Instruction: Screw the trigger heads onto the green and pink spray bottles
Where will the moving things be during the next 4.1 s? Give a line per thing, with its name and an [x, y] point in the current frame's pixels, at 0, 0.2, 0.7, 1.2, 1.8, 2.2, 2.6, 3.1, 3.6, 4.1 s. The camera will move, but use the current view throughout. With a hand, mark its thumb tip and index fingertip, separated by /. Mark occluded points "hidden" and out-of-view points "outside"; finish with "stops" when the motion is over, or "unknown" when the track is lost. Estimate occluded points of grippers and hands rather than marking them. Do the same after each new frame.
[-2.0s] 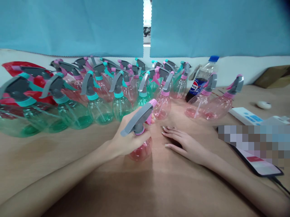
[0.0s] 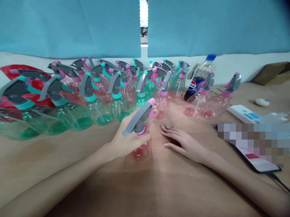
pink spray bottle with grey trigger head: [140, 134] [140, 134] [140, 134] [138, 137] [138, 136] [140, 135] [141, 134] [158, 131] [192, 115] [184, 98]
left hand: [148, 131]/[150, 119] [148, 131]/[152, 116] [148, 131]/[151, 118] [146, 131]/[148, 128] [146, 131]/[148, 126] [147, 130]/[153, 119] [149, 129]/[154, 110] [166, 125]/[167, 109] [203, 117]/[192, 91] [170, 125]/[168, 116]
right hand: [166, 146]/[161, 134] [166, 145]/[161, 134] [166, 146]/[161, 135] [166, 146]/[160, 134] [166, 147]/[160, 134] [166, 146]/[160, 134] [166, 146]/[160, 134] [171, 154]/[166, 129] [184, 132]/[187, 118] [178, 108]/[184, 95]

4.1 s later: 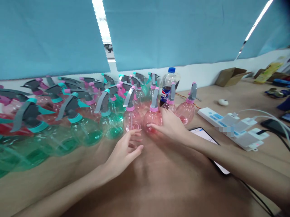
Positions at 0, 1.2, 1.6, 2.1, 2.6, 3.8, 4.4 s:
pink spray bottle with grey trigger head: [169, 104] [169, 106] [170, 108] [173, 130] [127, 163] [87, 169] [96, 160]
left hand: [142, 145]/[141, 134] [159, 142]/[161, 132] [162, 144]/[162, 137] [171, 133]/[163, 124] [135, 154]/[134, 140] [90, 159]/[91, 157] [101, 154]/[104, 134]
right hand: [149, 124]/[154, 109] [168, 108]/[174, 99] [166, 110]/[171, 107] [169, 137]/[176, 129] [110, 187]/[128, 159] [136, 170]/[136, 153] [137, 170]/[135, 151]

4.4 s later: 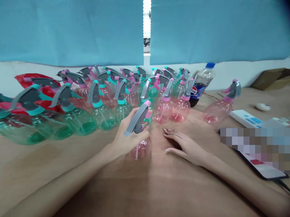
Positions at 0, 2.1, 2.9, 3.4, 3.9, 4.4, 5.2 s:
pink spray bottle with grey trigger head: [139, 133] [139, 134] [139, 135] [139, 134] [139, 134] [140, 133] [143, 142]
left hand: [146, 128]/[149, 112] [146, 129]/[152, 108] [145, 129]/[147, 124] unknown

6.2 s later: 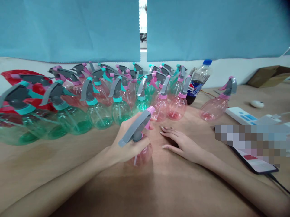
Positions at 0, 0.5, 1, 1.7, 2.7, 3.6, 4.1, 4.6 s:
left hand: [144, 137]/[147, 130] [147, 137]/[150, 127] [146, 136]/[152, 119] [148, 134]/[153, 117] [147, 134]/[153, 119] [146, 138]/[145, 131] [146, 137]/[153, 120] [146, 137]/[153, 121]

